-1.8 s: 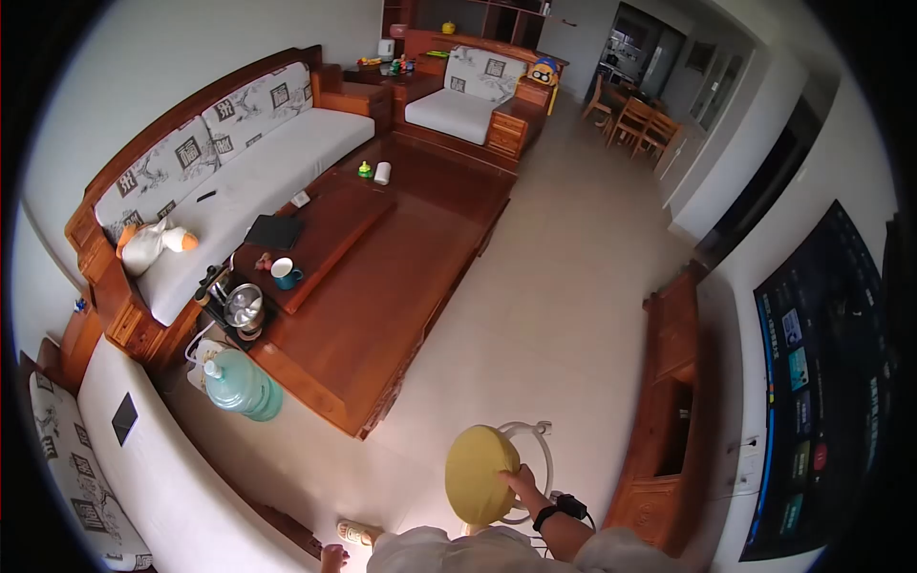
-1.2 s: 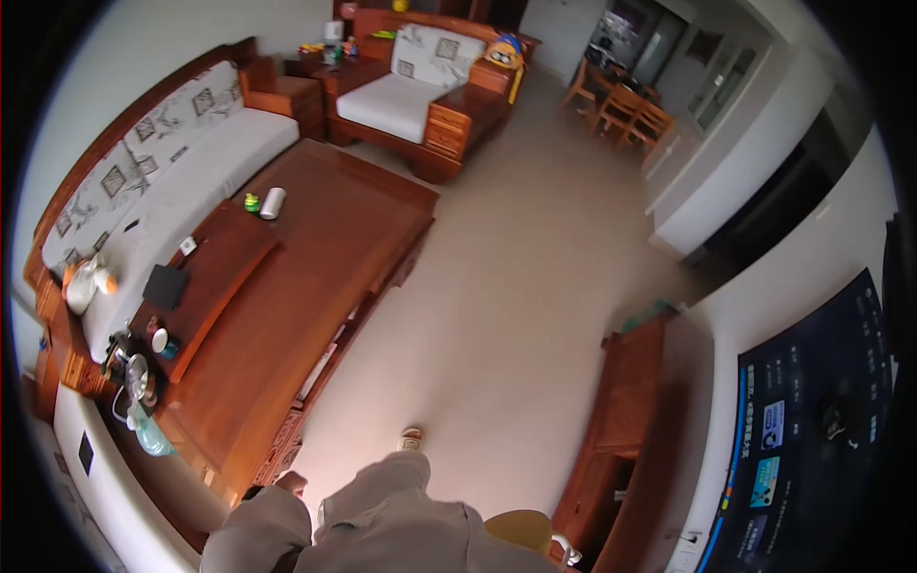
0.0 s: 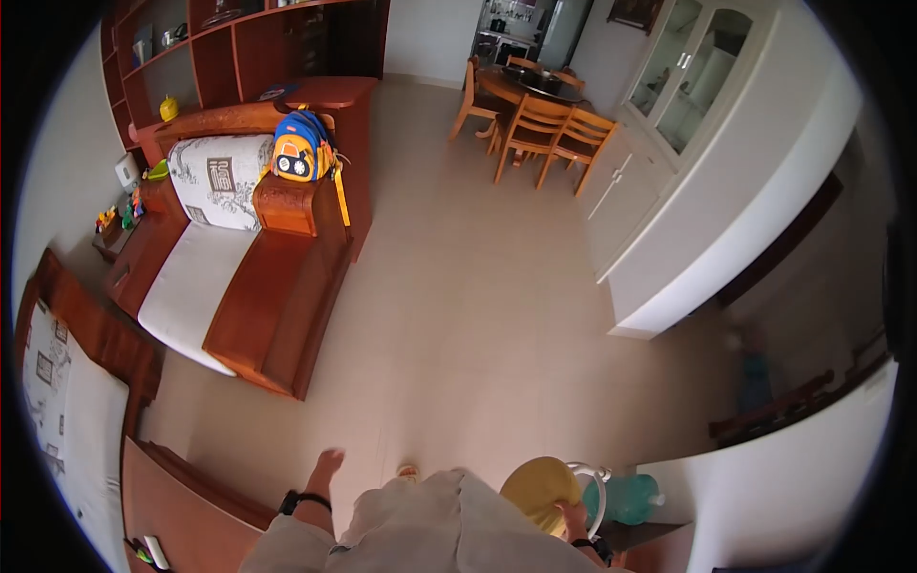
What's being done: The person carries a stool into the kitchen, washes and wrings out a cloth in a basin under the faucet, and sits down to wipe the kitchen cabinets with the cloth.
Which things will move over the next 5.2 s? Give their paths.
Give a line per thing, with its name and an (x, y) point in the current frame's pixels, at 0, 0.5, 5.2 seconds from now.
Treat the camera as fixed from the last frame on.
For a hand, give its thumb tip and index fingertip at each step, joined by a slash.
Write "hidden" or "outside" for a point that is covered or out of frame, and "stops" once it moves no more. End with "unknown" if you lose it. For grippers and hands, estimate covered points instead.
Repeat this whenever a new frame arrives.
left hand: (343, 454)/(343, 454) (440, 49)/(469, 62) (508, 11)/(506, 10)
right hand: (553, 503)/(563, 500) (572, 341)/(579, 342) unknown

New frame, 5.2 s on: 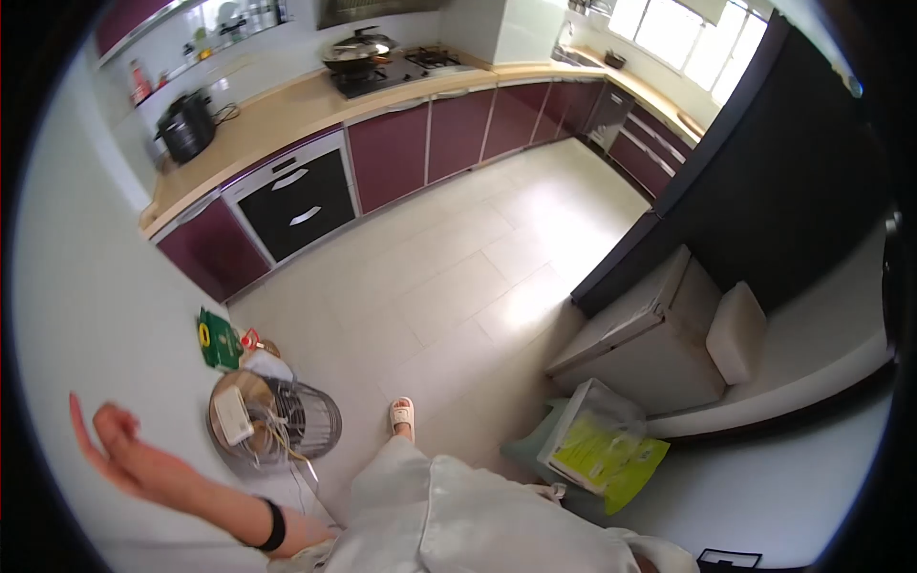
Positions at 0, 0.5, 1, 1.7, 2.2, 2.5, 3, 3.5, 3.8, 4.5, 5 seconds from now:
round stool with yellow seat: hidden hidden hidden (595, 167) (601, 180) (602, 172) (602, 58) hidden hidden hidden hidden
left hand: (107, 429)/(81, 402) (510, 9)/(466, 16) (523, 41)/(513, 36) (560, 74)/(560, 74) (567, 108)/(564, 109) (573, 94)/(571, 95) (576, 51)/(574, 52) (570, 42)/(567, 43) (569, 48)/(567, 48) (564, 48)/(562, 49) (562, 50)/(559, 50)

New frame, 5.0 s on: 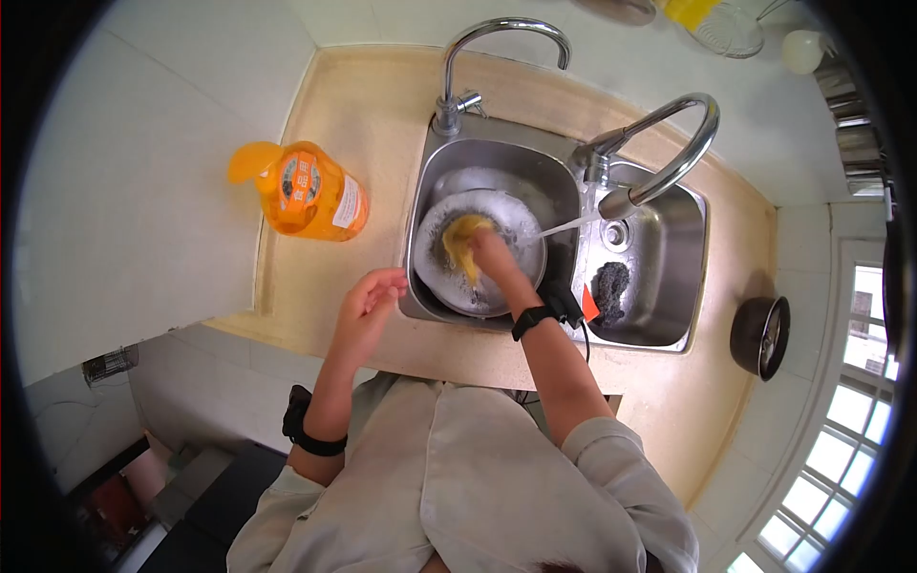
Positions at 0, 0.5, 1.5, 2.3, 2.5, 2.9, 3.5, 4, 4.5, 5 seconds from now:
round steel basin: (479, 254) (479, 254) (479, 254) (479, 254) (479, 254) (484, 254) (486, 256) (540, 269) (568, 337) (495, 270)
yellow cloth: (464, 242) (493, 255) (472, 253) (480, 246) (491, 241) (500, 246) (515, 261) (566, 281) (594, 349) (525, 271)
left hand: (396, 291)/(404, 274) (424, 286)/(431, 271) (466, 236)/(480, 242) (472, 235)/(481, 242) (468, 248)/(465, 239) (442, 219)/(435, 202) (440, 205)/(437, 203) (475, 221)/(472, 207) (510, 290)/(505, 274) (422, 259)/(415, 246)
right hand: (472, 243)/(476, 244) (579, 226)/(580, 223) (463, 264)/(468, 265) (478, 234)/(484, 240) (509, 238)/(521, 229) (520, 261)/(548, 245) (541, 274)/(551, 256) (603, 279)/(616, 255) (621, 339)/(633, 318) (560, 241)/(558, 218)

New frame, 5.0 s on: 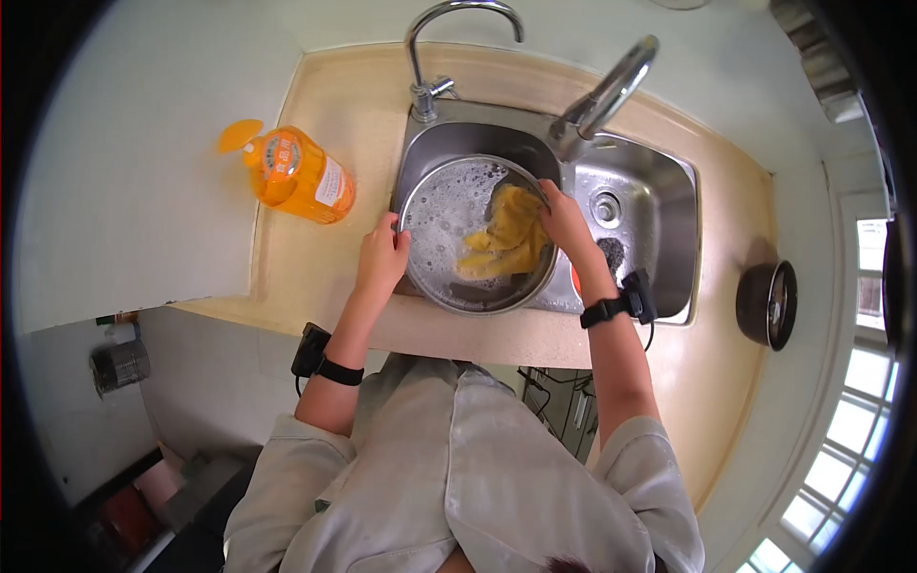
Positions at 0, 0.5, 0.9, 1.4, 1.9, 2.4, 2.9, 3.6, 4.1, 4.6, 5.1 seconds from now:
round steel basin: (477, 235) (465, 232) (458, 263) (465, 250) (421, 227) (400, 235) (406, 232) (422, 232) (409, 208) (360, 165) (357, 211)
yellow cloth: (509, 235) (501, 230) (516, 258) (504, 251) (458, 222) (435, 221) (435, 223) (438, 211) (424, 185) (403, 146) (397, 198)
left hand: (404, 231)/(396, 219) (388, 235)/(381, 227) (372, 250)/(368, 243) (399, 226)/(396, 222) (357, 226)/(353, 225) (336, 244)/(331, 244) (345, 241)/(339, 239) (375, 280)/(371, 282) (360, 277)/(357, 280) (256, 232)/(244, 228) (279, 236)/(270, 229)
right hand: (546, 206)/(542, 183) (537, 199)/(531, 173) (554, 229)/(549, 196) (534, 229)/(530, 210) (476, 187)/(466, 174) (449, 188)/(436, 175) (452, 190)/(440, 175) (438, 170)/(421, 160) (413, 138)/(388, 128) (428, 90)/(408, 67) (424, 162)/(417, 139)

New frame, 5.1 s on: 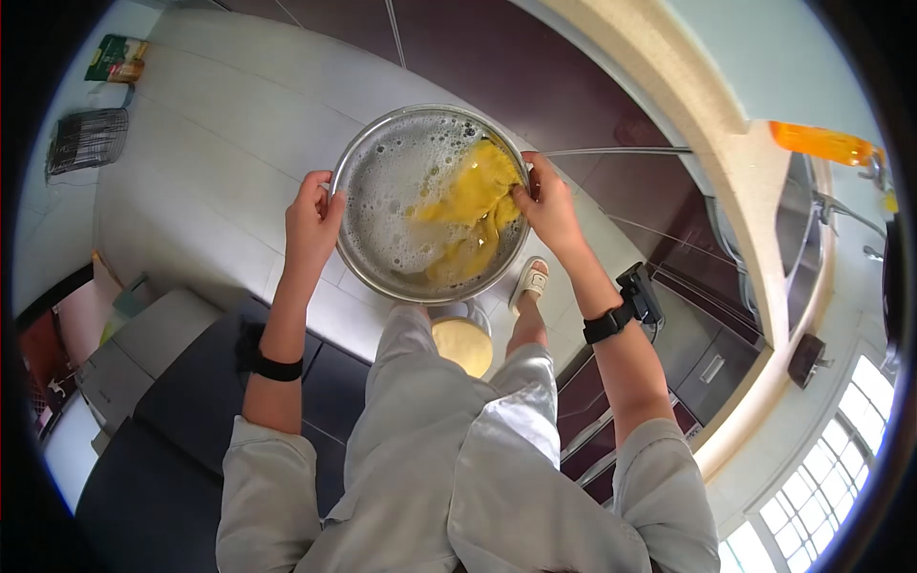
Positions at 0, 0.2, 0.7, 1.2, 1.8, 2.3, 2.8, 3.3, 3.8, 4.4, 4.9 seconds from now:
round steel basin: (431, 205) (439, 194) (434, 169) (428, 174) (423, 186) stops
yellow cloth: (474, 206) (467, 197) (459, 175) (452, 178) (454, 182) (436, 188) (438, 192) (439, 189) (443, 191) (445, 190) (447, 198)
left hand: (342, 192)/(334, 180) (365, 179)/(359, 168) (377, 153)/(372, 144) (377, 164)/(371, 158) (408, 180)/(407, 166) (433, 171)/(446, 173) (424, 162)/(435, 169) (448, 194)/(416, 158) (453, 209)/(452, 199) (457, 208)/(448, 214) (450, 204)/(446, 198)
right hand: (517, 187)/(522, 158) (507, 179)/(510, 158) (489, 163)/(494, 147) (483, 163)/(487, 147) (452, 197)/(442, 178) (428, 197)/(431, 185) (431, 190)/(429, 176) (438, 178)/(429, 169) (431, 175)/(429, 176) (428, 165)/(432, 185) (434, 173)/(431, 179)

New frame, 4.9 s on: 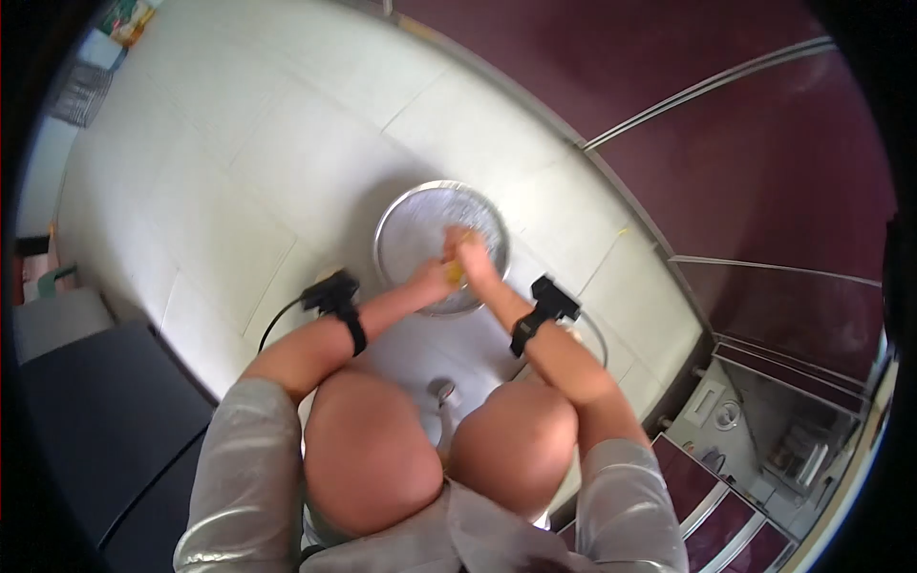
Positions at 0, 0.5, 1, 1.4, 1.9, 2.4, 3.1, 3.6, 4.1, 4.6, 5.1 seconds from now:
yellow cloth: (454, 268) (365, 241) (334, 176) (407, 186) (428, 232) (610, 170) (783, 177) (200, 202) (151, 211) (304, 180) (816, 176)
thin gray-white cloth: hidden hidden hidden hidden hidden hidden (850, 143) hidden hidden (375, 260) (375, 260)
left hand: (457, 275)/(451, 269) (358, 280)/(362, 252) (353, 221)/(350, 185) (460, 204)/(432, 164) (447, 234)/(415, 210) (650, 219)/(606, 165) (810, 237)/(751, 166) (281, 215)/(248, 195) (181, 202)/(166, 202) (318, 192)/(292, 190) (317, 306)/(309, 224)
right hand: (444, 233)/(438, 241) (422, 279)/(403, 235) (663, 327)/(660, 271) (812, 302)/(810, 283) (657, 156)/(637, 136) unknown

